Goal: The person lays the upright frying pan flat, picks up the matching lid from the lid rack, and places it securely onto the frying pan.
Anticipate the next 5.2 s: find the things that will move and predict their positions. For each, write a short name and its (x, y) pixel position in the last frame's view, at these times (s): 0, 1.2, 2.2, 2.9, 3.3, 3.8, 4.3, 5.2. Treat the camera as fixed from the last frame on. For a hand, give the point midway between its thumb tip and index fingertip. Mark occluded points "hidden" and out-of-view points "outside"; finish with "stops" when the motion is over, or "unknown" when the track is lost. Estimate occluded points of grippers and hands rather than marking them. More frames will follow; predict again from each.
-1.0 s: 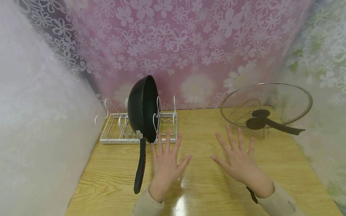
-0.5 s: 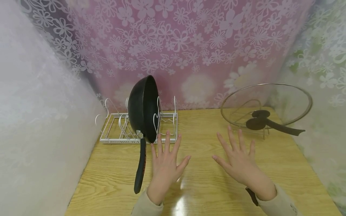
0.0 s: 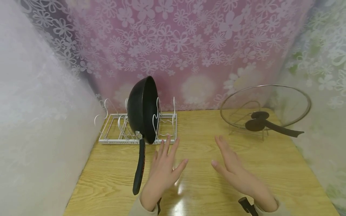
left hand: (187, 147) (166, 156) (139, 145) (136, 144) (137, 144) (141, 143) (151, 142) (152, 144)
right hand: (218, 149) (195, 152) (175, 155) (162, 161) (155, 167) (146, 167) (143, 168) (140, 166)

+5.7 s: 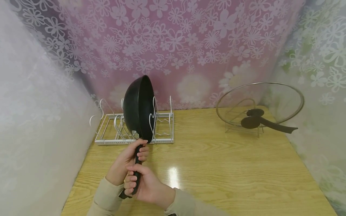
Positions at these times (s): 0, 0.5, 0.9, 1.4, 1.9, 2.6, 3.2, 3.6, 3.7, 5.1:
black frying pan: (139, 110) (139, 110) (139, 109) (140, 110) (138, 107) (136, 103) (134, 98) (131, 95) (131, 94) (127, 85)
right hand: (135, 170) (136, 172) (136, 173) (137, 175) (139, 176) (139, 176) (139, 176) (138, 177) (138, 178) (139, 189)

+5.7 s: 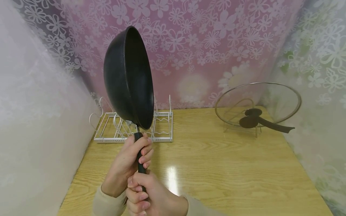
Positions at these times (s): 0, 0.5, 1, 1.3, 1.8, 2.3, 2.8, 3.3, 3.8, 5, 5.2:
black frying pan: (130, 81) (135, 80) (142, 82) (145, 82) (145, 85) (144, 88) (146, 91) (153, 93) (159, 98) (163, 104) (163, 104)
left hand: (153, 142) (157, 142) (160, 143) (162, 142) (162, 143) (161, 143) (161, 142) (163, 143) (165, 145) (162, 148) (162, 148)
right hand: (140, 187) (143, 186) (146, 185) (149, 185) (147, 187) (148, 186) (148, 186) (150, 186) (149, 187) (178, 167) (195, 145)

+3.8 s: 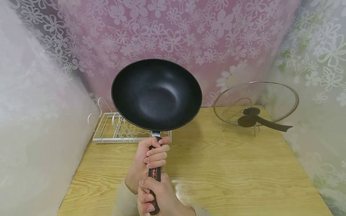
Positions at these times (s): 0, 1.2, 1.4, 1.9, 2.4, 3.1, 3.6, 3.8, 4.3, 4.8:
black frying pan: (157, 98) (161, 103) (160, 104) (161, 102) (164, 102) (171, 102) (179, 104) (182, 105) (190, 108) (195, 109)
right hand: (147, 187) (177, 167) (193, 145) (216, 108) (211, 98) (216, 99) (227, 105) (230, 108) (239, 117) (245, 123)

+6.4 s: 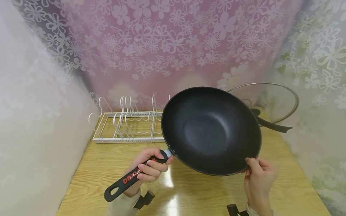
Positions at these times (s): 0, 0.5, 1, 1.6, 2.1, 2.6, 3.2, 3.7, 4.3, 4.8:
black frying pan: (209, 133) (210, 144) (212, 149) (208, 152) (205, 156) stops
left hand: (169, 159) (170, 166) (171, 167) (170, 167) (170, 171) (170, 172) (171, 171) (172, 167) stops
right hand: (251, 164) (251, 177) (250, 184) (243, 187) (238, 188) (236, 188) (235, 191) (232, 189) (231, 190) (235, 183)

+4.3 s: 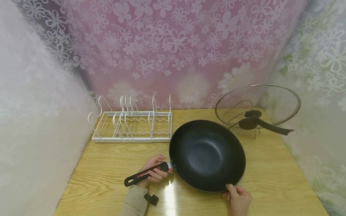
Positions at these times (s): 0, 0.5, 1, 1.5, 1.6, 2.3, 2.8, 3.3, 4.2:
left hand: (172, 164) (172, 165) (172, 166) (177, 182) (180, 186) (193, 184) (191, 167) (196, 160) (205, 110)
right hand: (232, 189) (236, 183) (243, 177) (248, 171) (250, 170) (256, 165) (265, 156) (276, 143) (276, 122)

